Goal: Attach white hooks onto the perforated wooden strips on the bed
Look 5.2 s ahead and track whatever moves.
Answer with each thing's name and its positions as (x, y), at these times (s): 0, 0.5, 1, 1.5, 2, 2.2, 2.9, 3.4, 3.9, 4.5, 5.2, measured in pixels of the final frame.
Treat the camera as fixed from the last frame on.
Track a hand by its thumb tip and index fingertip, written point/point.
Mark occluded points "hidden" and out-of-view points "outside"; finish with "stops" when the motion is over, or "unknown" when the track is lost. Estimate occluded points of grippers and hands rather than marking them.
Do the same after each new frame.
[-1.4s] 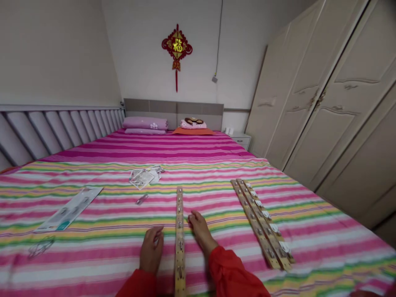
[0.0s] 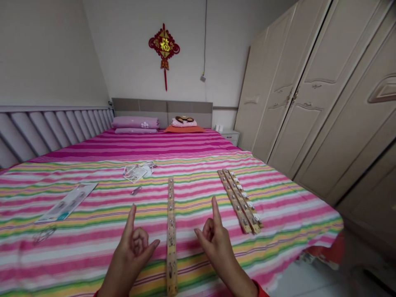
perforated wooden strip: (171, 224) (171, 224) (176, 226) (172, 204) (160, 198) (156, 196) (154, 202) (148, 210) (149, 216) (156, 219) (159, 212)
left hand: (157, 239)/(131, 208) (156, 242)/(148, 226) (156, 258)/(161, 255) (167, 239)/(162, 230) (145, 202)/(152, 205) (149, 195)/(149, 196) (133, 187)/(132, 185) (127, 184)/(133, 188) (119, 180)/(125, 182) (115, 185)/(121, 188) (163, 208)/(159, 202)
right hand: (199, 230)/(211, 200) (187, 246)/(186, 244) (178, 246)/(170, 257) (170, 223)/(165, 224) (154, 207)/(149, 205) (150, 204)/(147, 200) (150, 208)/(150, 204) (149, 221)/(147, 215) (152, 229)/(149, 222) (158, 240)/(156, 235) (170, 224)/(167, 234)

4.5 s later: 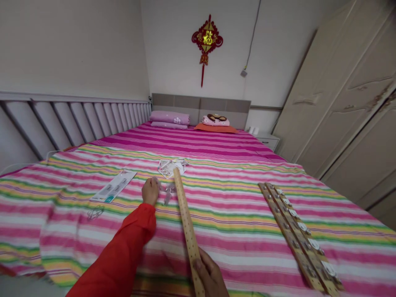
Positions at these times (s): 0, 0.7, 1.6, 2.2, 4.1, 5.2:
perforated wooden strip: (187, 223) (191, 214) (191, 213) (192, 216) stops
perforated wooden strip: (283, 229) (283, 229) (285, 225) (259, 221) (184, 201) hidden
left hand: (153, 178)/(157, 182) (197, 214)/(192, 205) (196, 214)/(189, 203) (194, 215)/(189, 210) (176, 183)/(180, 190) (167, 179)/(171, 182)
right hand: (197, 258)/(191, 247) (210, 241)/(203, 249) (312, 275)/(306, 272) (269, 265)/(265, 260) (190, 240)/(187, 240) unknown

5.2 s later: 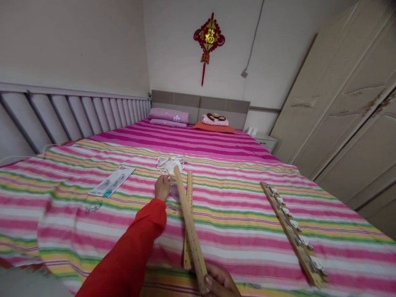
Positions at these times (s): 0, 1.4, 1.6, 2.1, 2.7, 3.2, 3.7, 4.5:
perforated wooden strip: (286, 228) (286, 228) (286, 228) (286, 228) (282, 222) (265, 217) (199, 194) (189, 195)
left hand: (166, 176)/(170, 179) (188, 204)/(188, 199) (178, 203)/(176, 195) (173, 207)/(172, 198) (171, 213)/(170, 205) (170, 214)/(170, 207) (202, 213)/(195, 203) (185, 193)/(186, 196)

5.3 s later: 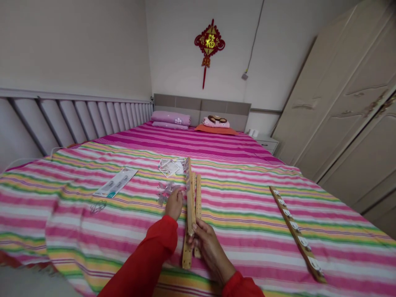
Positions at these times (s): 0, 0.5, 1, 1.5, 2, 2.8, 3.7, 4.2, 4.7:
perforated wooden strip: (191, 196) (189, 206) (193, 212) (186, 225) (194, 220) (206, 214) stops
perforated wooden strip: (294, 229) (294, 229) (294, 229) (294, 229) (294, 229) (294, 229) (293, 224) (290, 225) (229, 204)
left hand: (181, 191)/(185, 191) (182, 184)/(185, 188) (177, 179)/(178, 185) (168, 174)/(172, 181) (168, 177)/(172, 181) (203, 225)/(205, 214) (202, 225)/(201, 213) (203, 225)/(202, 214) (199, 221)/(198, 211)
right hand: (192, 224)/(190, 223) (195, 247)/(189, 239) (203, 256)/(195, 245) (207, 292)/(197, 269) unknown

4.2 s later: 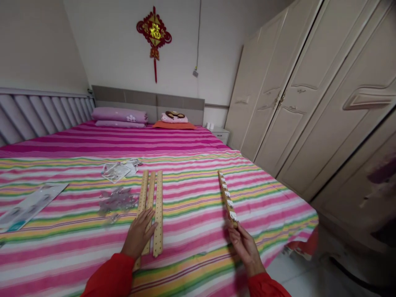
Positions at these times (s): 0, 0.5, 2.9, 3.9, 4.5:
perforated wooden strip: (226, 197) (173, 195) (128, 212) (143, 204) (169, 206)
left hand: (155, 223)/(156, 212) (146, 220)/(147, 210) (117, 179)/(123, 183) unknown
right hand: (235, 224)/(236, 222) (178, 225)/(177, 225) (145, 259)/(145, 241) (158, 239)/(155, 231) (176, 235)/(173, 236)

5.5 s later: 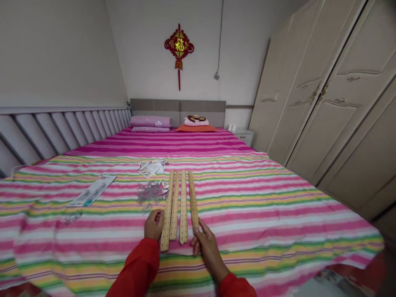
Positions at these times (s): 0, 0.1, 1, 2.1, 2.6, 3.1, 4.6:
small white hook: hidden hidden hidden hidden hidden (166, 182) (198, 234)
left hand: (163, 213)/(163, 214) (163, 215)/(163, 216) (96, 247)/(153, 244) (164, 214)/(163, 233) (168, 183)/(168, 182) (168, 181)/(168, 182) (196, 234)/(196, 231)
right hand: (196, 227)/(198, 218) (197, 230)/(198, 220) (336, 254)/(250, 252) (224, 216)/(220, 244) (217, 211)/(215, 236) (214, 211)/(214, 235) (202, 236)/(202, 228)

